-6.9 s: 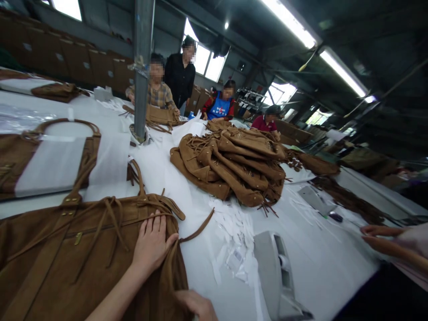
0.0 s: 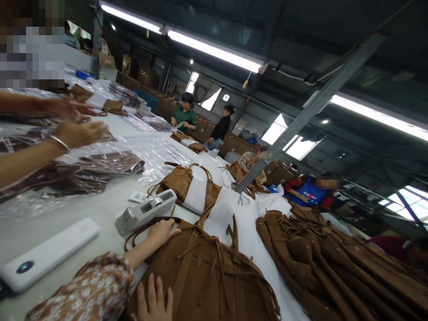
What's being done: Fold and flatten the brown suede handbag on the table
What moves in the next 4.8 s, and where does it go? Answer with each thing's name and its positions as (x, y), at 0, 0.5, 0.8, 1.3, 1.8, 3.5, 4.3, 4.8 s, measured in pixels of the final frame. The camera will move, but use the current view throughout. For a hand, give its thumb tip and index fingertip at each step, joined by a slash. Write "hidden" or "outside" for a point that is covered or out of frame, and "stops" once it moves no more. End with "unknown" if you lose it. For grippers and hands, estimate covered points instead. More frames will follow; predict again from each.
brown suede handbag: (201, 287) (199, 308) (201, 313) (203, 316) (196, 306) outside outside (205, 268)
left hand: (180, 227)/(176, 224) outside outside outside outside outside outside/(136, 296) unknown
right hand: (132, 309)/(140, 281) (146, 295)/(144, 276) (153, 290)/(147, 274) (157, 290)/(150, 273) (162, 283)/(158, 263) outside outside unknown

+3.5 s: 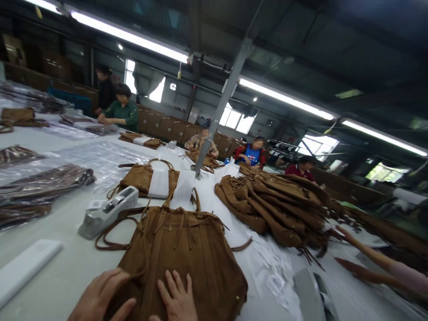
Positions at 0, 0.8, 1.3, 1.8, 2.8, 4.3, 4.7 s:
brown suede handbag: (177, 266) (176, 280) (173, 224) (179, 254) (182, 261) (175, 254) (174, 252)
left hand: (141, 299)/(146, 274) (117, 274)/(119, 255) unknown
right hand: (152, 320)/(159, 280) outside/(218, 284) unknown

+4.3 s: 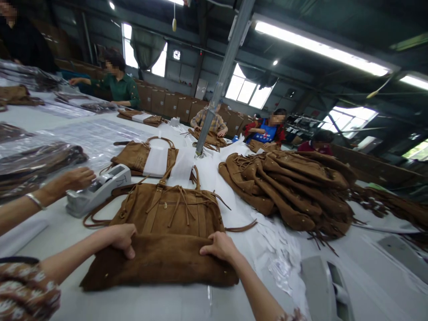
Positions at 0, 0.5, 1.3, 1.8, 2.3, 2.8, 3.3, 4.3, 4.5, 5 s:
brown suede handbag: (167, 236) (167, 234) (171, 235) (169, 239) (172, 234) (168, 238) (183, 228) (163, 240) (159, 240) (156, 240)
left hand: (130, 254)/(133, 246) (131, 254)/(131, 246) (131, 254)/(132, 250) (126, 256)/(126, 247) (107, 259)/(109, 239) (106, 254)/(118, 225) (191, 151)/(203, 129) (131, 265)/(153, 247) (135, 262)/(156, 248) (119, 267)/(151, 262)
right hand: (203, 246)/(212, 246) (167, 214)/(174, 193) unknown

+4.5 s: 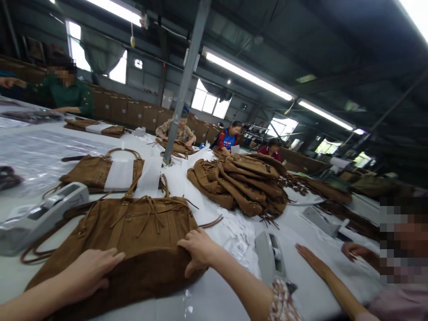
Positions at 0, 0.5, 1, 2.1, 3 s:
brown suede handbag: (127, 250) (125, 251) (127, 250) (124, 252) (138, 248)
left hand: (101, 277)/(124, 259) (80, 290)/(120, 275) unknown
right hand: (180, 282)/(179, 250) (191, 255)/(192, 260) (199, 269)/(195, 258) (184, 231)/(184, 240) (172, 270)/(167, 246)

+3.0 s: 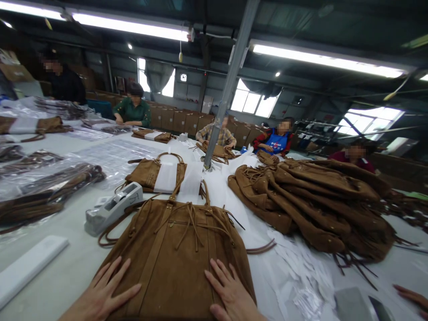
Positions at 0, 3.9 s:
brown suede handbag: (177, 263) (190, 232)
right hand: (213, 307)/(207, 271) (236, 284)/(233, 282)

